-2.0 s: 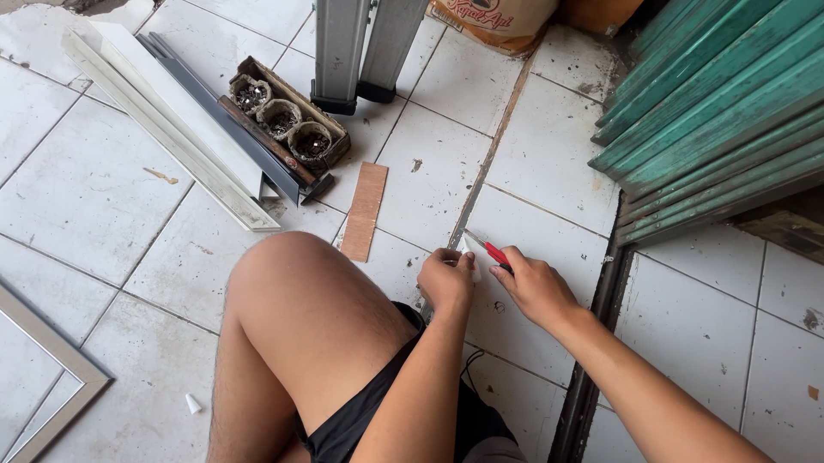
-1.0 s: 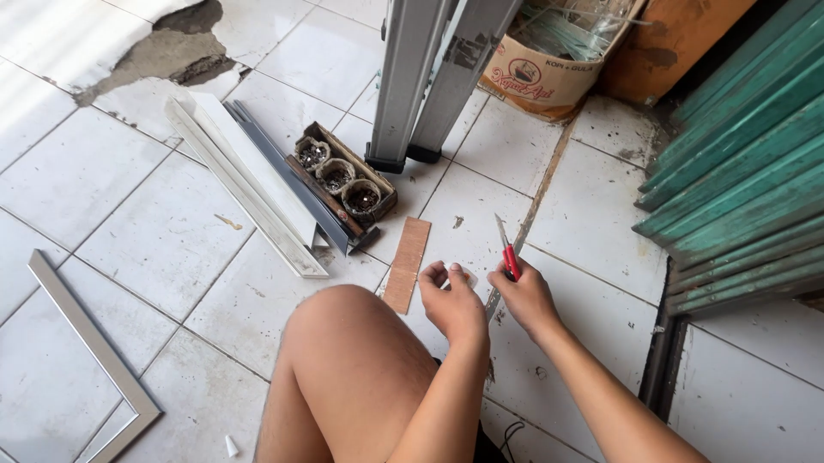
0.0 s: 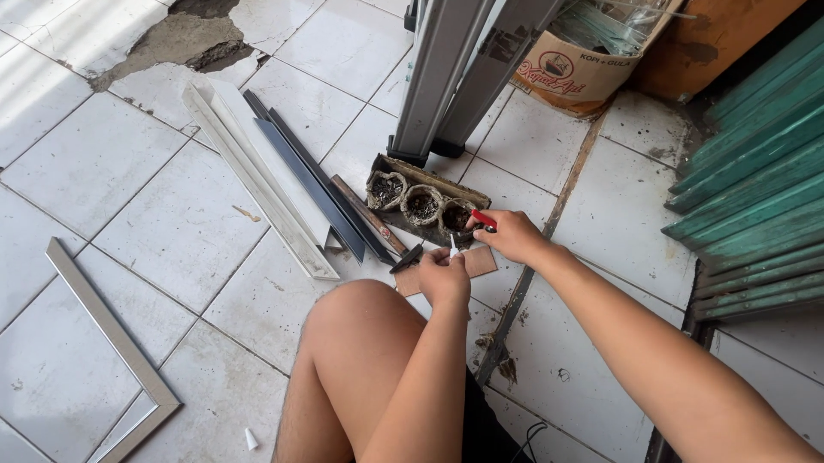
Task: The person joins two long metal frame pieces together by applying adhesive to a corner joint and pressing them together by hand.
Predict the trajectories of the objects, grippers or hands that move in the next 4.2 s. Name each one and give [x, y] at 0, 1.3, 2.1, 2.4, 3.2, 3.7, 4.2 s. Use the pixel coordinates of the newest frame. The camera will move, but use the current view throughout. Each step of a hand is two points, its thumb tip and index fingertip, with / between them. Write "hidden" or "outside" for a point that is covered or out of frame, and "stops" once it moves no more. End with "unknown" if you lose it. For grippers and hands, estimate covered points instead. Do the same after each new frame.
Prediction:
red utility knife: [483, 221] [485, 255] [482, 255] [499, 254] [194, 296] [283, 351] [282, 355]
small white glue bottle: [453, 253] [470, 249] [469, 248] [461, 253] [81, 437] outside outside
left hand: [457, 256]/[448, 254] [472, 254]/[467, 250] [472, 253]/[468, 248] [462, 256]/[460, 251] [122, 402]/[115, 377] [150, 451]/[154, 428] [141, 451]/[152, 421]
right hand: [473, 233]/[472, 221] [484, 263]/[486, 269] [486, 264]/[486, 270] [492, 268]/[485, 276] [188, 319]/[191, 288] [259, 349]/[255, 329] [138, 429]/[119, 411]

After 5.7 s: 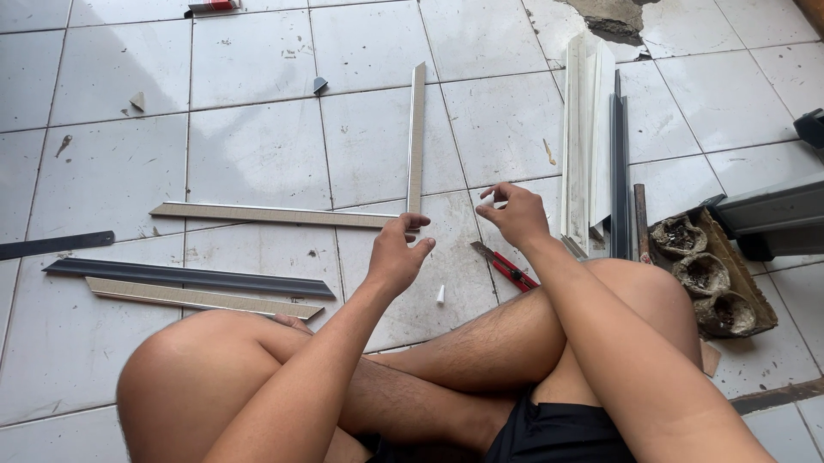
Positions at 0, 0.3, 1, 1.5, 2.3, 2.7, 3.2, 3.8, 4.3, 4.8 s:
left hand: [428, 240]/[425, 222] [416, 215]/[415, 200] [382, 166]/[383, 165] [392, 232]/[389, 209] [397, 230]/[398, 212] [397, 230]/[397, 214] [398, 231]/[398, 218] [398, 228]/[405, 215] [401, 221]/[416, 220] [398, 223]/[417, 220]
right hand: [482, 210]/[483, 198] [500, 217]/[503, 205] [474, 195]/[483, 195] [429, 201]/[433, 220] [415, 211]/[420, 225] [415, 211]/[420, 226] [415, 214]/[421, 229] [416, 210]/[424, 229] [426, 229]/[421, 233] [535, 192]/[533, 174]

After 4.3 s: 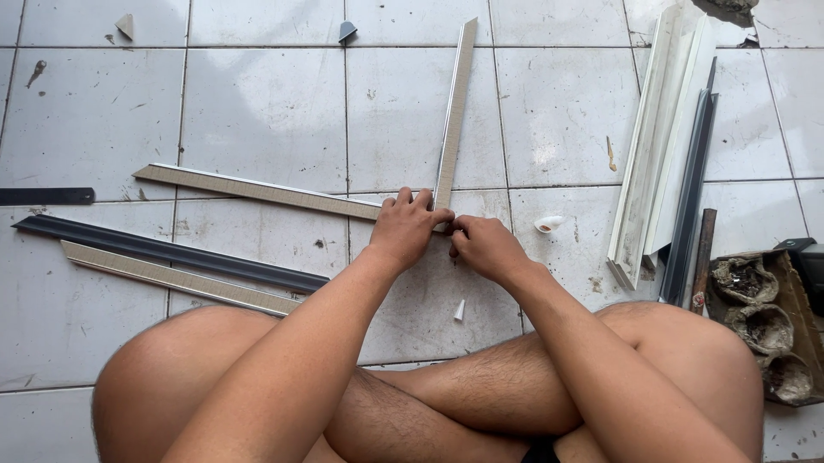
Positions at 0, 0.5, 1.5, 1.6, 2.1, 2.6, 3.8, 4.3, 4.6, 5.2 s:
small white glue bottle: [548, 224] [548, 224] [471, 239] [469, 239] [461, 248] [460, 248] [460, 249] [461, 249] [468, 247] [537, 200]
right hand: [456, 235]/[449, 236] [594, 211]/[595, 187] [475, 254]/[483, 246] [471, 255]/[481, 248] [465, 264]/[475, 258] [463, 265]/[474, 259] [460, 266]/[473, 261] [460, 264]/[474, 261] [467, 260]/[481, 257] [533, 208]/[543, 196]

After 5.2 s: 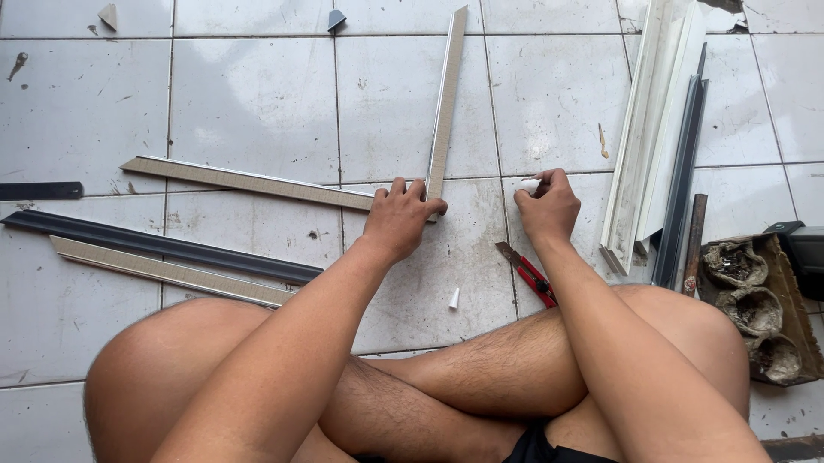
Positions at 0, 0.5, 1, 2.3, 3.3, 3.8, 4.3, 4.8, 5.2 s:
L-shaped beige and silver metal frame: [433, 212] [432, 212] [434, 212] [433, 213] [430, 212] [430, 212] [455, 205] [452, 204] [456, 190]
left hand: [417, 213]/[439, 211] [416, 214]/[439, 211] [419, 218]/[436, 210] [419, 214]/[438, 211] [423, 222]/[418, 188] [403, 213]/[411, 196] [423, 210]/[435, 192] [376, 147]/[383, 185] [420, 188]/[391, 189]
right hand: [525, 196]/[536, 183] [524, 203]/[539, 182] [432, 235]/[451, 220] [454, 206]/[451, 199] [457, 205]/[452, 198] [455, 199]/[453, 196] [463, 169]/[460, 177] [458, 169]/[450, 178] [464, 160]/[461, 172]

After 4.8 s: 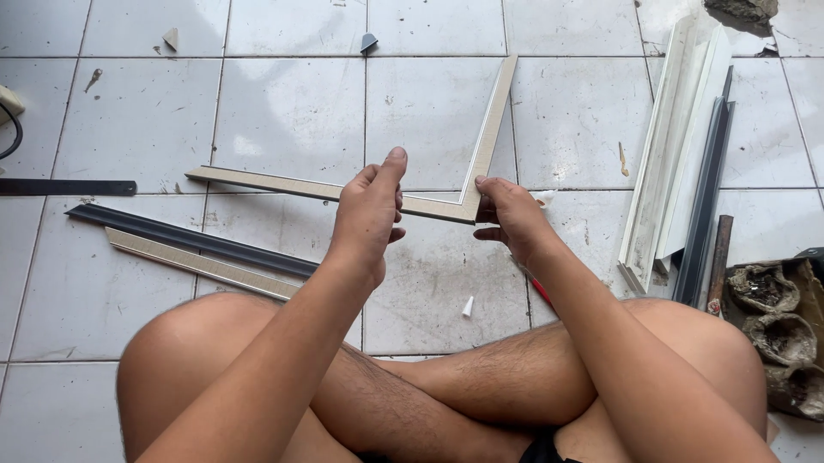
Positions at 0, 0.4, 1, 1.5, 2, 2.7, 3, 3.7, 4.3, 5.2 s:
small white glue bottle: [545, 198] [545, 198] [545, 198] [545, 198] [545, 198] [545, 198] [545, 198] [545, 198] [537, 180] [490, 217]
L-shaped beige and silver metal frame: [467, 213] [473, 201] [465, 218] [439, 196] [436, 197] [443, 197] [440, 206] [441, 203] [443, 205] [448, 211]
left hand: [397, 156]/[403, 191] [438, 197]/[411, 198] [434, 204]/[404, 189] [416, 170]/[391, 104] [451, 215]/[449, 129] [446, 213]/[447, 175] [445, 216]/[445, 176] [446, 215]/[442, 178] [448, 218]/[451, 184] [448, 222]/[459, 190]
right hand: [475, 181]/[468, 190] [481, 173]/[479, 185] [483, 200]/[483, 211] [464, 197]/[476, 189] [453, 210]/[463, 199] [447, 214]/[450, 192] [446, 213]/[447, 194] [611, 171]/[624, 147] [530, 186]/[526, 177] [479, 231]/[476, 220]

